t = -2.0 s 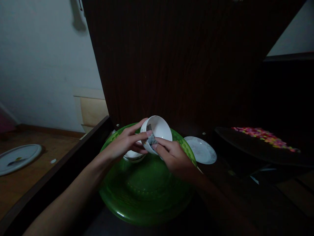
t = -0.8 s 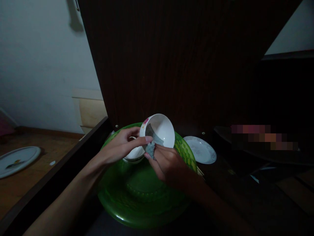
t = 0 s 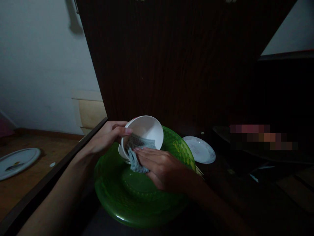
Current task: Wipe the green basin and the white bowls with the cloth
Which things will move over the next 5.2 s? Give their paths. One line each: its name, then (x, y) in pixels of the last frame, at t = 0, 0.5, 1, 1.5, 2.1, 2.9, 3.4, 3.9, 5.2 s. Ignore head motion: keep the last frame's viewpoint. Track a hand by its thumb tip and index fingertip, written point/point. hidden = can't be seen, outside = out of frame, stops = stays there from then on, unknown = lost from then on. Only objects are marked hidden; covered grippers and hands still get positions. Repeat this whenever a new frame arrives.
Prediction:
white bowl with floral pattern: (143, 138) (155, 134) (147, 138) (148, 136) (153, 132) (153, 134) (152, 135) (143, 140) (146, 146)
gray-blue cloth: (138, 153) (147, 146) (143, 155) (141, 153) (146, 149) (141, 157) (143, 152) (145, 166) (148, 172)
left hand: (131, 132)/(137, 131) (148, 136)/(150, 132) (138, 136)/(141, 136) (136, 124)/(140, 134) (142, 130)/(144, 134) unknown
right hand: (147, 168)/(131, 157) (148, 161)/(135, 146) (153, 167)/(136, 163) (146, 165)/(133, 151) (152, 160)/(134, 149) (151, 169)/(133, 150) (144, 160)/(131, 150) (157, 169)/(137, 159) (161, 173)/(140, 166)

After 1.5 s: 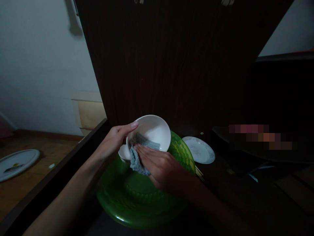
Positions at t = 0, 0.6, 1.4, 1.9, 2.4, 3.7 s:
white bowl with floral pattern: (149, 136) (154, 132) (153, 134) (153, 136) (143, 141) (147, 147)
gray-blue cloth: (141, 154) (147, 150) (141, 158) (144, 153) (145, 166) (149, 172)
left hand: (136, 125)/(140, 135) (143, 130)/(144, 135) unknown
right hand: (147, 166)/(133, 151) (152, 161)/(134, 150) (152, 170)/(133, 150) (145, 161)/(132, 151) (158, 169)/(137, 160) (162, 174)/(140, 166)

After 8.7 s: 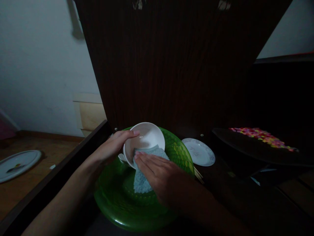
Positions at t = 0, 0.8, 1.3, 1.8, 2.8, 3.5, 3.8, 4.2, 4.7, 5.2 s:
white bowl with floral pattern: (144, 145) (148, 152) (152, 154) (152, 154) (154, 156) (152, 157) (150, 151) (155, 158) (152, 153) (155, 158)
gray-blue cloth: (147, 169) (175, 147) (153, 156) (169, 148) (151, 167) (147, 169) (156, 150) (150, 166) (157, 146) (149, 168)
left hand: (141, 132)/(140, 140) (144, 134)/(148, 143) (149, 136)/(152, 148) (148, 134)/(151, 147) (153, 138)/(151, 154) (149, 139)/(145, 151) (147, 137)/(146, 149) (153, 140)/(148, 154) (150, 141)/(145, 150) (152, 141)/(145, 154)
right hand: (150, 174)/(136, 160) (187, 148)/(176, 148) (159, 159)/(149, 153) (172, 144)/(178, 156) (152, 163)/(139, 162) (148, 167)/(138, 171) (156, 149)/(149, 149) (148, 159)/(138, 158) (158, 146)/(153, 148) (146, 164)/(137, 161)

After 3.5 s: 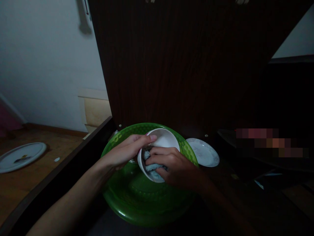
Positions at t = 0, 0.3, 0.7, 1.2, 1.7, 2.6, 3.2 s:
gray-blue cloth: (153, 167) (162, 148) (156, 164) (163, 144) (156, 165) (164, 142) (155, 176)
right hand: (154, 165)/(144, 168) (162, 147)/(154, 146) (154, 157)/(144, 155) (163, 145)/(158, 146) (152, 161)/(144, 158) (167, 137)/(165, 137) (153, 170)/(145, 170)

